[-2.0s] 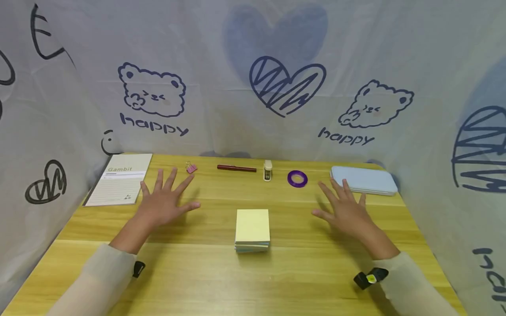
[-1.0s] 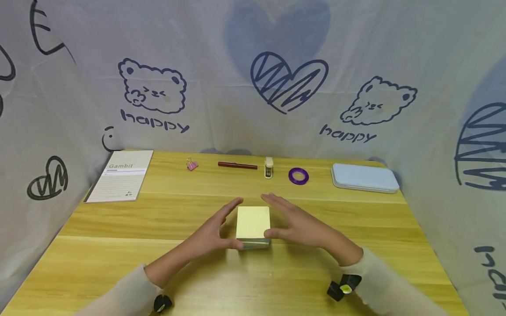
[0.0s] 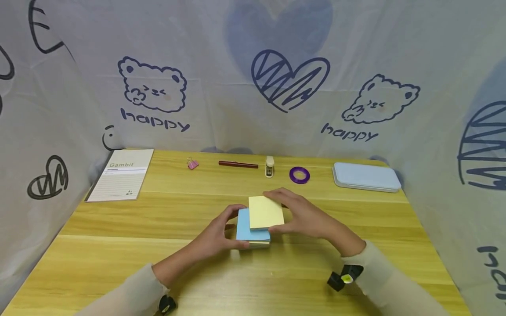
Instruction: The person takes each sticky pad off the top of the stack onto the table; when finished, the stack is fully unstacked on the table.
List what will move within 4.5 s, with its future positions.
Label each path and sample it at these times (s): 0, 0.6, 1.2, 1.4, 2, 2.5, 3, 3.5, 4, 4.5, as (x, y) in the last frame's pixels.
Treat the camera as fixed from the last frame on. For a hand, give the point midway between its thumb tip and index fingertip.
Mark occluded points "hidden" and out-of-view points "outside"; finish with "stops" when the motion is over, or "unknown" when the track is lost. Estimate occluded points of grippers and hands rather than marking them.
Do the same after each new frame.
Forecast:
yellow sticky pad: (266, 212) (279, 195) stops
blue sticky pad: (247, 228) (247, 228) (247, 228) (247, 228) (247, 228) (247, 228) (252, 224) (254, 223) (277, 215) (307, 198)
right hand: (263, 209) (276, 192) (278, 195) (278, 195) (274, 198) (259, 220) (254, 222) (255, 220) (276, 212) (305, 196)

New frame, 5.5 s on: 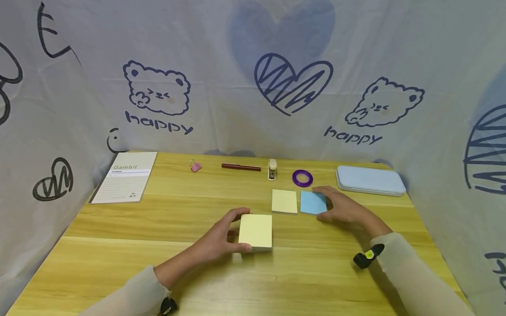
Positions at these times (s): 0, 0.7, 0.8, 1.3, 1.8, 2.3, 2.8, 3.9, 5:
yellow sticky pad: (255, 230) (255, 230) (255, 230) (255, 230) (255, 230) (259, 227) (288, 216) (345, 207) (346, 207)
right hand: (309, 200) (282, 210) (276, 214) (258, 228) (257, 227) (261, 223) (289, 212) (341, 205) (285, 210)

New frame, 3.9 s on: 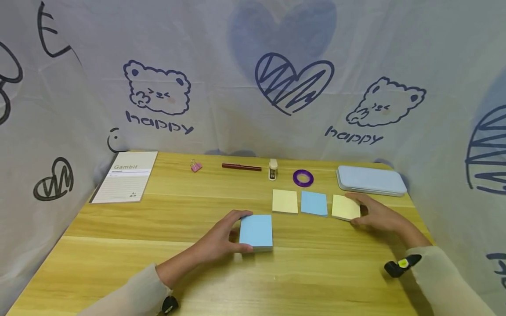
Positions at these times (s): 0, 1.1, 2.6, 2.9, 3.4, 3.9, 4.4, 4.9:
blue sticky pad: (256, 231) (256, 231) (284, 221) (297, 217) (290, 233) stops
right hand: (342, 205) (286, 210) (283, 218) (294, 216) (288, 228) (288, 228) (267, 223) (257, 228)

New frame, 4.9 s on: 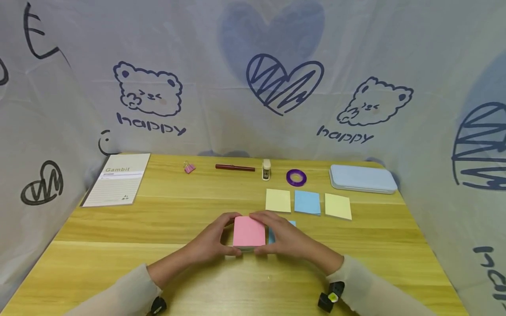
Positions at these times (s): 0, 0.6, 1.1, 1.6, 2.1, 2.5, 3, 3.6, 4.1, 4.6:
pink sticky pad: (249, 232) (255, 231) (297, 231) (316, 236) stops
yellow sticky pad: hidden (248, 233) (248, 233) (248, 233) (248, 233) (248, 233) (248, 233) (249, 231) (263, 231) (318, 233)
right hand: (250, 228) (256, 227) (293, 226) (311, 231) (311, 232) (301, 228) (265, 225) (250, 228) (263, 227) (314, 228)

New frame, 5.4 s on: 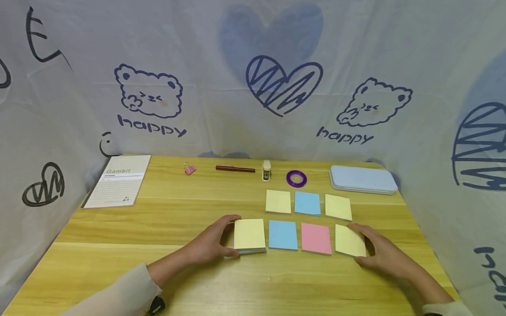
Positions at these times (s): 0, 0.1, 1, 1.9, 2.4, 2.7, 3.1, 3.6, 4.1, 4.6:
yellow sticky pad: (250, 233) (250, 233) (250, 233) (260, 236) (283, 268) (282, 273) stops
right hand: (342, 236) (342, 236) (274, 227) (264, 233) (284, 263) (284, 268) (284, 263) (262, 231) (252, 233) (259, 232)

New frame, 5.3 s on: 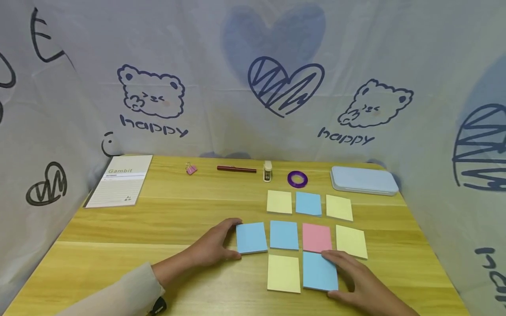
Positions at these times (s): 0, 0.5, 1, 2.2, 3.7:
blue sticky pad: (251, 238) (251, 238) (251, 238) (251, 238) (361, 276)
right hand: (316, 266) (318, 268) (284, 239) (253, 234) (353, 272)

